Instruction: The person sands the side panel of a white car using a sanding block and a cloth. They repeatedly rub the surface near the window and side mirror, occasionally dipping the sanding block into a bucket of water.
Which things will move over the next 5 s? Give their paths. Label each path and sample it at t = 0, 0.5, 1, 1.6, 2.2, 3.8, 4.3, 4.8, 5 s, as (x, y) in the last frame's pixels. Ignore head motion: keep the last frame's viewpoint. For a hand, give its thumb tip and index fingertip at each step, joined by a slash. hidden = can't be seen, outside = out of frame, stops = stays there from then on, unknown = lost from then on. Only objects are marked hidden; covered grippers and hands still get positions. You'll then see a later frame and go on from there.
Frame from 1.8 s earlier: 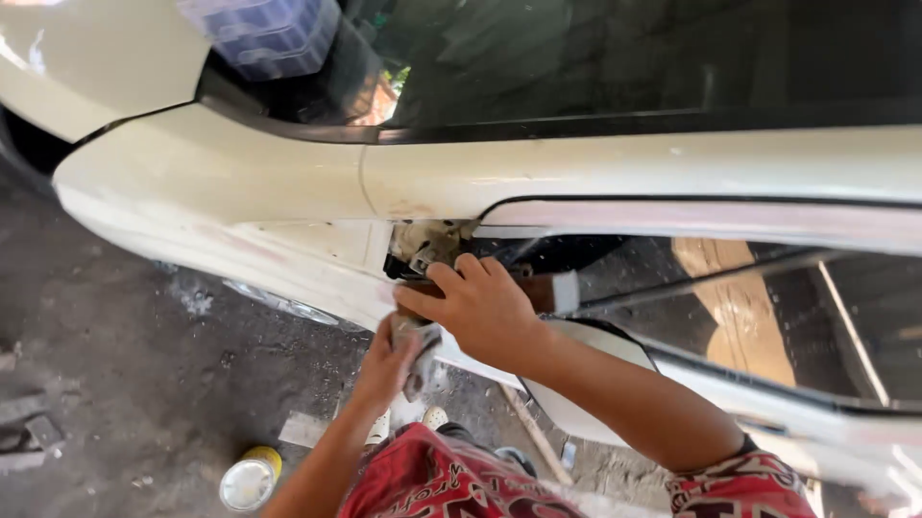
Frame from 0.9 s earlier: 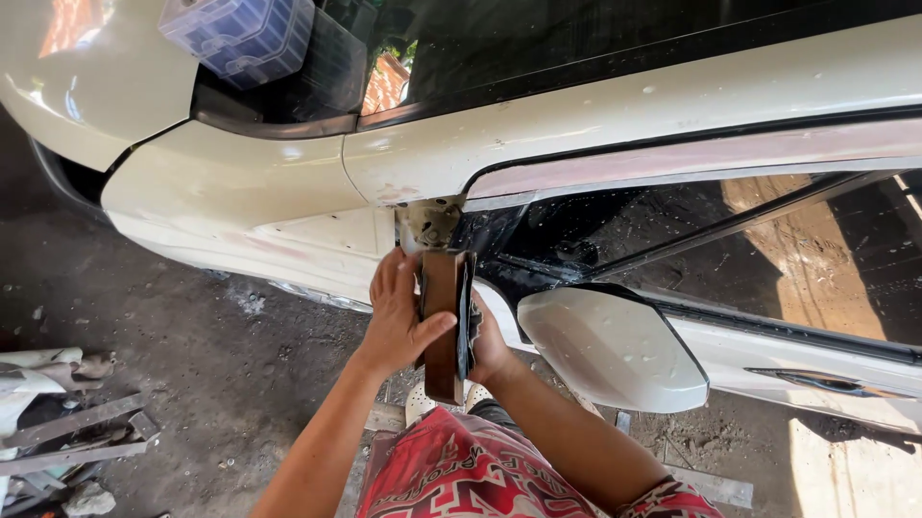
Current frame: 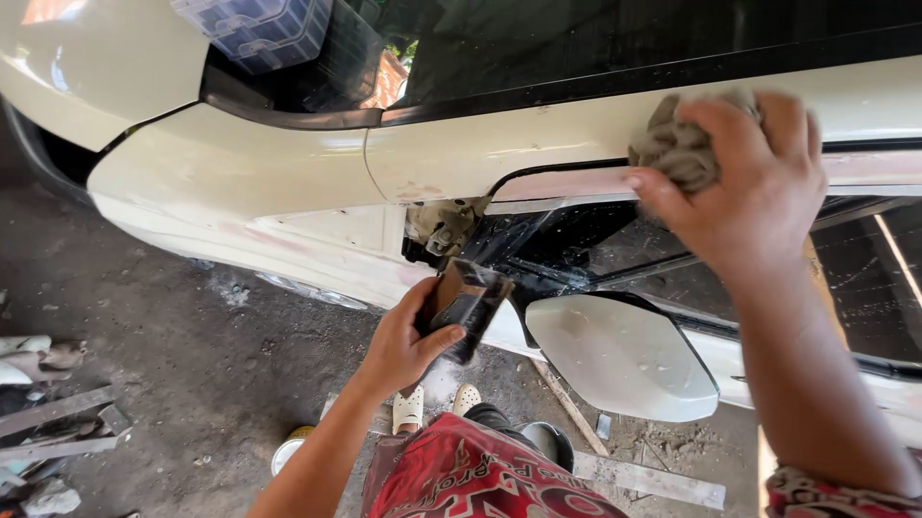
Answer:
brown sanding block with sandpaper: (461, 308) (416, 299) (463, 289) (501, 243) (500, 234) (475, 221) (544, 208) (554, 197) (539, 204)
crumpled gray cloth: (684, 144) (484, 224) (513, 323) (642, 310) (649, 305) hidden hidden (875, 95) (868, 91)
left hand: (461, 330)/(441, 282) (400, 287)/(410, 257) (482, 299)/(456, 249) (521, 254)/(503, 207) (522, 248)/(519, 204) (505, 229)/(503, 186) (547, 220)/(567, 181) (563, 206)/(590, 167) (562, 214)/(589, 173)
right hand: (627, 170)/(682, 129) (495, 259)/(493, 219) (501, 342)/(499, 279) (617, 316)/(634, 273) (622, 322)/(635, 274) unknown

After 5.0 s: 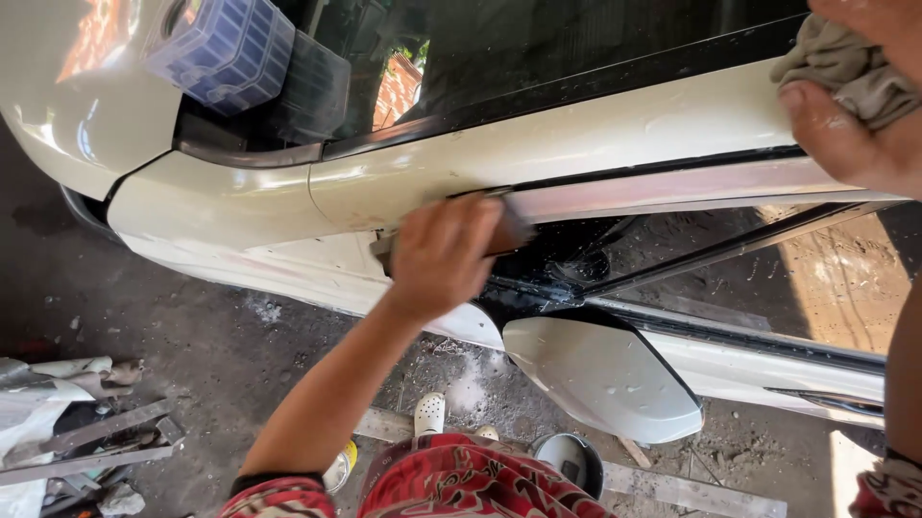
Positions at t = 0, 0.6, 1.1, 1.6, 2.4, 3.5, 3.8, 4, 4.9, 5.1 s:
brown sanding block with sandpaper: (461, 230) (500, 223) (484, 224) (542, 220) (483, 226) (618, 215) (598, 220) (605, 218) (712, 204) (512, 219)
crumpled gray cloth: (843, 69) (835, 95) (838, 229) (592, 361) (612, 338) (602, 333) (601, 333) (602, 336) (594, 335) (591, 331)
left hand: (493, 236)/(501, 197) (529, 229)/(556, 191) (518, 234)/(542, 184) (584, 216)/(628, 183) (521, 229)/(545, 193) (660, 209)/(707, 174) (653, 210)/(695, 169) (640, 209)/(686, 170) (755, 200)/(822, 159) (544, 226)/(574, 180)
right hand: (852, 103)/(878, 59) (834, 93)/(850, 43) (801, 209)/(826, 174) (577, 361)/(567, 334) (591, 346)/(587, 305) (586, 346)/(582, 300) (582, 345)/(581, 299) (583, 348)/(581, 302) (578, 354)/(577, 305) (575, 346)/(573, 299)

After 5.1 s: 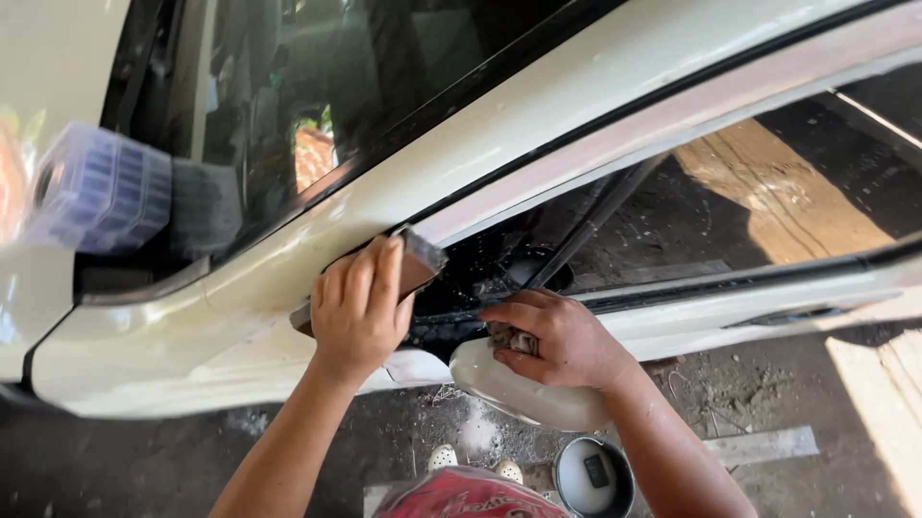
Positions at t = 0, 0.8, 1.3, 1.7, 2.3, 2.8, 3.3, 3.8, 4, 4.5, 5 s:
brown sanding block with sandpaper: (382, 281) (466, 245) (438, 270) (416, 278) (358, 302) (359, 287) (322, 311) (338, 299) (451, 248) (389, 289) (335, 321)
crumpled gray cloth: (514, 340) (522, 338) (518, 339) (510, 337) (505, 342) (515, 348) (551, 307) (592, 260) (564, 307) (564, 307) (561, 299)
left hand: (422, 270)/(413, 227) (485, 231)/(481, 194) (464, 250)/(451, 219) (431, 272)/(399, 246) (395, 296)/(377, 264) (399, 272)/(386, 238) (364, 303)/(340, 260) (387, 283)/(374, 254) (477, 233)/(478, 198) (417, 284)/(382, 253) (388, 309)/(344, 279)
right hand: (506, 360)/(486, 317) (516, 355)/(501, 318) (514, 356)/(495, 318) (505, 358)/(484, 321) (498, 361)/(476, 323) (507, 370)/(486, 337) (404, 198)/(418, 205) (572, 246)/(572, 232) (548, 303)/(546, 280) (547, 310)/(545, 284) (545, 303)/(543, 276)

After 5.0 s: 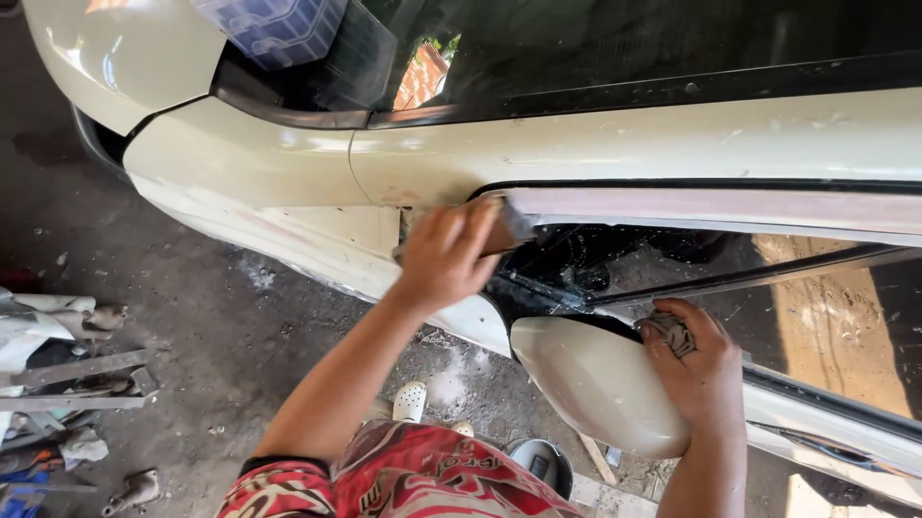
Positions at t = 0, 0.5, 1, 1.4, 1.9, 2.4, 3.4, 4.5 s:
brown sanding block with sandpaper: (468, 233) (472, 231) (565, 226) (564, 211) (590, 199) (613, 204) (681, 213) (625, 225)
crumpled gray cloth: (668, 332) (662, 331) (651, 333) (649, 327) (651, 324) (650, 323) (644, 330) (657, 353)
left hand: (512, 250)/(513, 201) (508, 235)/(506, 195) (620, 231)/(651, 195) (593, 227)/(641, 168) (615, 227)/(673, 167) (627, 225)/(688, 168) (696, 232)/(766, 173) (635, 251)/(710, 191)
right hand: (650, 327)/(662, 302) (644, 331)/(655, 303) (638, 331)/(648, 301) (636, 327)/(647, 298) (633, 330)/(644, 298) (634, 325)/(645, 295) (625, 337)/(635, 301) (644, 359)/(650, 322)

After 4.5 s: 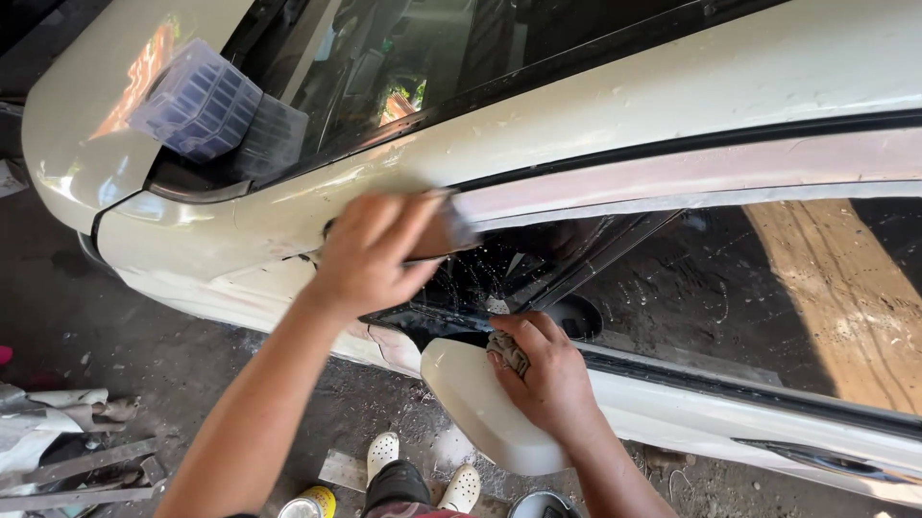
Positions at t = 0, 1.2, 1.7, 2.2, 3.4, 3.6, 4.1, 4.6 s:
brown sanding block with sandpaper: (408, 235) (575, 194) (561, 187) (627, 173) (561, 190) (409, 204) (460, 208) (517, 206)
crumpled gray cloth: (509, 350) (505, 365) (508, 360) (501, 363) (650, 375) (679, 378) (536, 385) (491, 382)
left hand: (446, 256)/(456, 194) (638, 204)/(673, 153) (610, 204)/(661, 141) (704, 188)/(761, 129) (617, 207)/(661, 161) (476, 213)/(501, 172) (531, 209)/(550, 164) (581, 215)/(610, 163)
right hand: (498, 358)/(498, 321) (493, 380)/(486, 337) (497, 380)/(493, 335) (492, 378)/(485, 336) unknown

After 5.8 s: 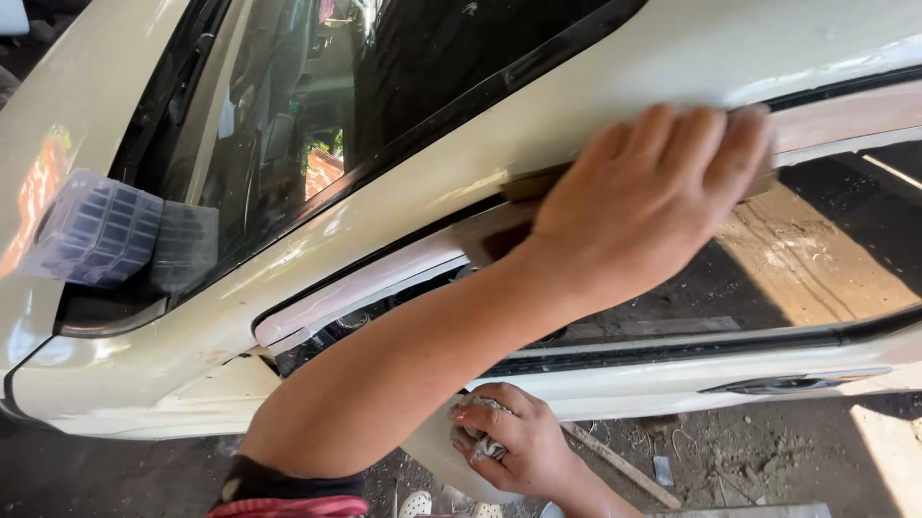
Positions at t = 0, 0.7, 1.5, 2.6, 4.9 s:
brown sanding block with sandpaper: (617, 194) (442, 259) (560, 221) (567, 210) (179, 484)
left hand: (689, 176)/(711, 123) (507, 253)/(521, 197) (639, 212)/(649, 162) (623, 205)/(642, 155) (215, 472)/(145, 459)

